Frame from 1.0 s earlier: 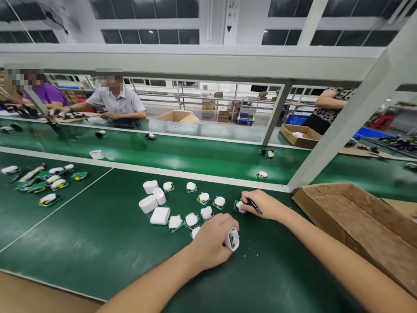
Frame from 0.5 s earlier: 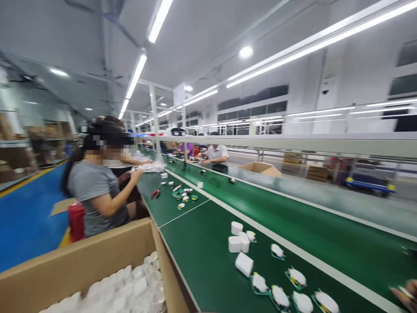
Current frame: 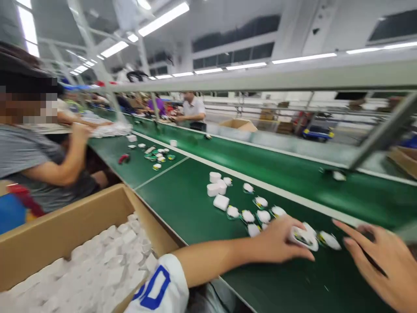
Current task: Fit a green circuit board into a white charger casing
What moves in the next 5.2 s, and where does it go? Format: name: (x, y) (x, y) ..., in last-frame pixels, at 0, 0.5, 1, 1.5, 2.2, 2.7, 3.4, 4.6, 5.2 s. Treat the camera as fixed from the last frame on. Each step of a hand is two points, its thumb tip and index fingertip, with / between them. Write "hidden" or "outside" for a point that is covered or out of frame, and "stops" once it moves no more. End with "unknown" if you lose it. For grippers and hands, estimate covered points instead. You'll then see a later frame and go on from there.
white charger casing with board inside: (304, 238) (298, 240) (298, 244) (300, 248) (298, 256) (298, 252) (301, 258) (302, 258) (298, 258)
black tweezers: hidden hidden (316, 245) (316, 249) (313, 249) (312, 249) (312, 254) (313, 255) (309, 254)
left hand: (318, 264)/(308, 238) (312, 255)/(312, 241) (310, 257)/(310, 244) (315, 265)/(314, 253) (310, 265)/(316, 263) (311, 268)/(314, 262) (314, 277)/(319, 268) (315, 276)/(319, 267) (304, 267)/(312, 268)

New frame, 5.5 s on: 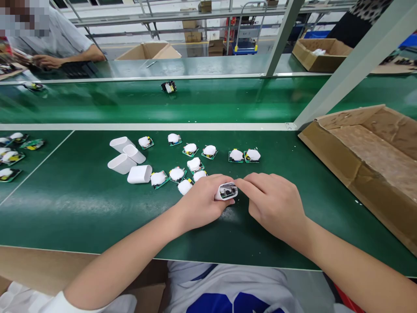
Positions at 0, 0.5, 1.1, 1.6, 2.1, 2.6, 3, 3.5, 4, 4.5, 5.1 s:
white charger casing with board inside: (226, 191) (226, 191) (224, 183) (225, 183) (225, 183) (224, 185) (225, 184) (225, 187) (225, 188) (208, 106) (170, 106)
black tweezers: (233, 183) (233, 184) (237, 175) (237, 175) (235, 176) (236, 176) (237, 176) (236, 177) (231, 180) (225, 184) (230, 197)
left hand: (231, 198)/(237, 196) (237, 205)/(234, 197) (229, 188)/(233, 179) (230, 187)/(233, 171) (229, 187)/(234, 177) (229, 187)/(234, 182) (228, 187)/(234, 183) (232, 188)/(234, 181) (231, 190)/(235, 183) (210, 124)/(208, 117) (135, 140)/(135, 124)
right hand: (253, 186)/(237, 187) (255, 186)/(239, 185) (262, 179)/(246, 178) (258, 181)/(243, 179) (255, 182)/(242, 180) (257, 182)/(244, 179) (256, 184)/(242, 180) (256, 182)/(240, 179) (250, 185)/(234, 179) (241, 188)/(228, 185) (243, 191)/(227, 193)

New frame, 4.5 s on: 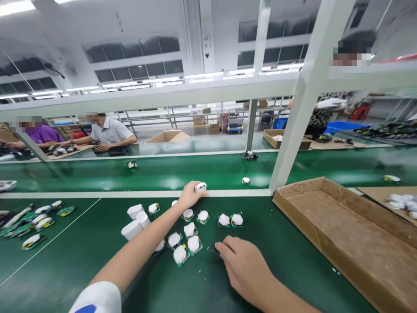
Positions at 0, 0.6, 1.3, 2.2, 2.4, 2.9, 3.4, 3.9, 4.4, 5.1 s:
white charger casing with board inside: (200, 187) (126, 203) stops
white charger casing: (131, 230) (131, 230) (136, 215) (210, 235) (210, 237) (206, 233) (210, 237) (210, 236) (208, 236) (212, 242)
green circuit board with white top: (237, 220) (237, 220) (237, 222) (229, 235) (225, 240) (221, 235) (221, 235) (221, 235) (221, 235) (226, 237)
black tweezers: (214, 249) (221, 265) (240, 224) (239, 236) (237, 243) (254, 244) (251, 247) (254, 251) (254, 244) (241, 241)
left hand: (205, 192)/(203, 187) (149, 207)/(152, 194) (148, 215)/(142, 210) (226, 251)/(221, 232) (227, 255)/(223, 233) (226, 247)/(215, 228) (229, 255)/(218, 233) (229, 253)/(218, 232) (228, 250)/(217, 230) (227, 249)/(218, 233)
right hand: (228, 253)/(217, 250) (232, 258)/(218, 260) (235, 224)/(231, 211) (228, 241)/(221, 225) (225, 244)/(218, 228) (246, 227)/(248, 232) (242, 232)/(247, 238) (244, 222)/(242, 231) (253, 210)/(236, 211) (222, 245)/(221, 229)

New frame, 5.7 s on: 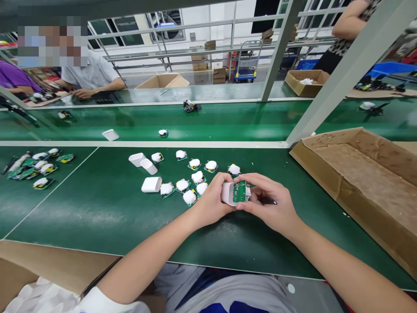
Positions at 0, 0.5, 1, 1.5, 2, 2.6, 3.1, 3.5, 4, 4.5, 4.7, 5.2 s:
white charger casing: (227, 193) (237, 190) (231, 197) (229, 202) (229, 203) (229, 200) (223, 184) (222, 185) (228, 198) stops
green circuit board with white top: (240, 191) (258, 178) (251, 189) (240, 200) (238, 203) (251, 184) (239, 184) (246, 178) (238, 199) (236, 204) (236, 207) (236, 207)
black tweezers: (266, 201) (290, 186) (280, 196) (266, 209) (263, 221) (268, 181) (255, 192) (256, 184) (256, 204) (251, 207) (250, 209) (249, 210)
left hand: (242, 205)/(232, 186) (245, 203)/(241, 178) (246, 221)/(243, 195) (248, 222)/(249, 198) (246, 221)/(244, 202) (245, 222)/(239, 198) (241, 204)/(235, 183) (239, 204)/(234, 181) (242, 211)/(243, 193) (244, 213)/(241, 198) (240, 209)/(236, 199) (235, 204)/(236, 199)
right hand: (236, 203)/(237, 181) (257, 184)/(254, 163) (243, 201)/(241, 175) (232, 213)/(233, 188) (232, 213)/(231, 191) (255, 171)/(251, 167) (241, 175)/(231, 175) (236, 185)/(237, 169) (231, 211)/(229, 190) (227, 213)/(225, 194) (229, 211)/(225, 197) (231, 208)/(225, 198)

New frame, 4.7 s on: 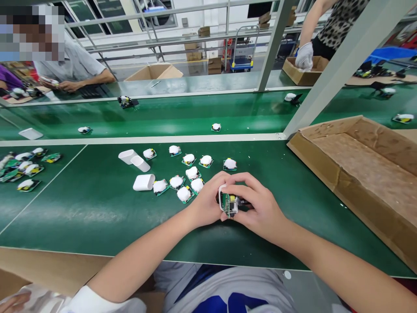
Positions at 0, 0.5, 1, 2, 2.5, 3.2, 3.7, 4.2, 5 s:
white charger casing: (222, 197) (221, 196) (220, 192) (225, 196) (220, 183) (222, 187) (216, 182) (220, 183) (218, 179)
green circuit board with white top: (229, 204) (229, 204) (230, 196) (227, 195) (221, 183) (224, 187) (218, 181) (221, 183) (219, 179)
black tweezers: (245, 205) (245, 206) (248, 198) (245, 186) (251, 163) (260, 189) (253, 206) (264, 193) (263, 197)
left hand: (235, 205)/(231, 195) (231, 200)/(231, 195) (230, 200)/(233, 186) (224, 197)/(231, 193) (227, 192)/(225, 179) (222, 190)/(227, 184) (225, 189)/(222, 178) (220, 186)/(223, 179) (226, 184)/(220, 175)
right hand: (224, 207)/(219, 194) (226, 205)/(219, 195) (224, 211)/(220, 184) (223, 197)/(221, 175) (240, 165)/(245, 177) (236, 185)/(231, 189) (234, 194)/(225, 197) (240, 184)/(234, 191) (239, 185)/(236, 192)

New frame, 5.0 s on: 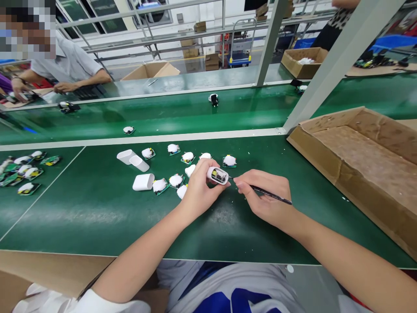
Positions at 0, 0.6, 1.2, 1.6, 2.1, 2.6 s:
white charger casing: (218, 176) (220, 179) (220, 176) (222, 179) (223, 182) (224, 183)
green circuit board with white top: (219, 176) (221, 179) (221, 177) (223, 180) stops
black tweezers: (264, 192) (286, 189) (231, 171) (230, 174) (232, 181) hidden
left hand: (226, 181)/(220, 172) (234, 186)/(228, 172) (220, 177)/(228, 165) (221, 181)/(230, 172) (227, 185)/(234, 177) (228, 187)/(235, 179)
right hand: (239, 181)/(236, 189) (253, 173)/(245, 174) (238, 177)/(235, 175) (244, 184)/(231, 181) (244, 185)/(229, 181) (248, 186)/(233, 184)

